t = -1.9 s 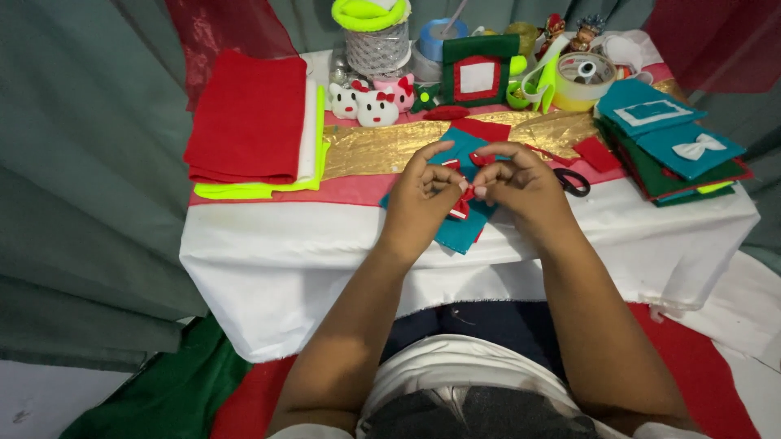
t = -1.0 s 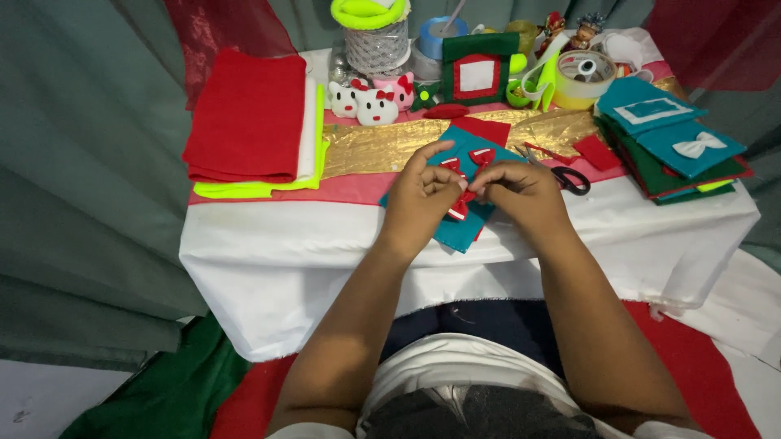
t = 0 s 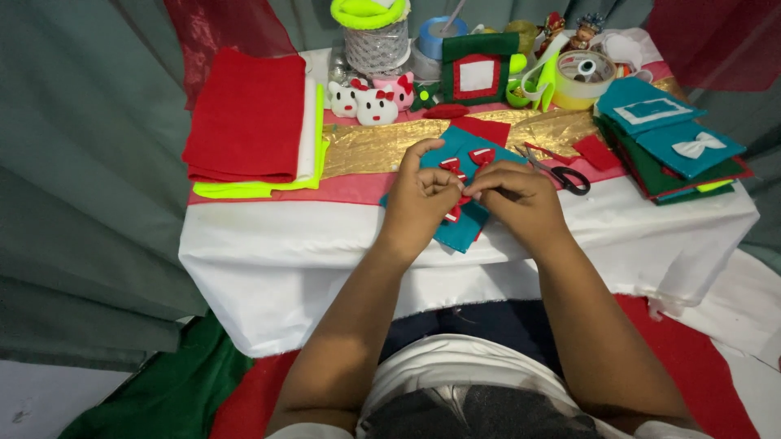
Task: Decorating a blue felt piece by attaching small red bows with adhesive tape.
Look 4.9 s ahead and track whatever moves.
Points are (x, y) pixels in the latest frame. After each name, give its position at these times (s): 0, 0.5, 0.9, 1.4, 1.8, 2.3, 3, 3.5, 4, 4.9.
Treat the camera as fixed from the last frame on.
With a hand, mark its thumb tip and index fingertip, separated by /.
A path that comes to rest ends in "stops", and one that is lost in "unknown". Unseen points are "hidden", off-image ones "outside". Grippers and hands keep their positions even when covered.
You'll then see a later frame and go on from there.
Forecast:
small red bow: (459, 201) (461, 198) (463, 196) (463, 192) (466, 192) (465, 189) (456, 179) (460, 173) stops
left hand: (454, 189)/(444, 143) (456, 185)/(444, 141) (463, 184)/(455, 143) (458, 186)/(451, 144) (458, 188)/(453, 147) (455, 185)/(450, 146) (445, 174)/(440, 144) (455, 182)/(443, 144) (457, 184)/(444, 143) (460, 186)/(453, 150)
right hand: (471, 193)/(466, 191) (472, 190)/(467, 186) (477, 188)/(472, 183) (476, 186)/(472, 176) (478, 188)/(480, 174) (482, 179)/(476, 163) (471, 188)/(469, 180) stops

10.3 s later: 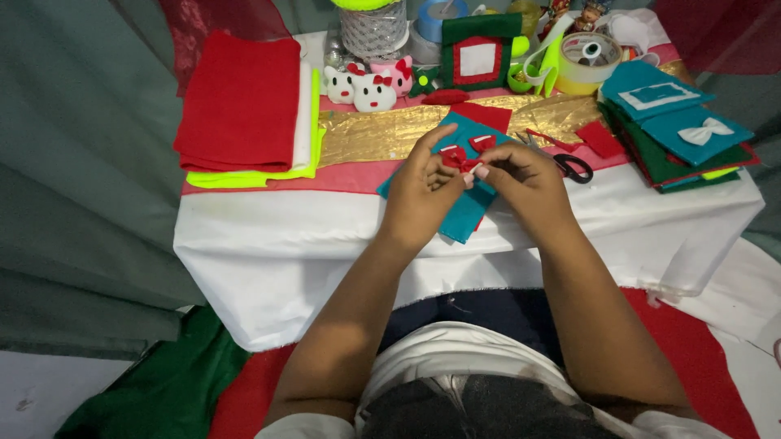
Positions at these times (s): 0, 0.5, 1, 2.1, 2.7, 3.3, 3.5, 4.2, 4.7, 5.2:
small red bow: (465, 163) (470, 167) (472, 170) (470, 190) (470, 188) (473, 184) stops
left hand: (465, 178)/(452, 124) (464, 169)/(470, 154) (466, 175)/(475, 161) (461, 176)/(470, 170) (461, 177)/(469, 171) (466, 177)/(472, 172) (469, 178)/(474, 173) stops
right hand: (477, 171)/(478, 161) (478, 165)/(481, 163) (482, 163)/(481, 161) (479, 173)/(474, 173) (479, 172)/(476, 172) (480, 174)/(477, 179) stops

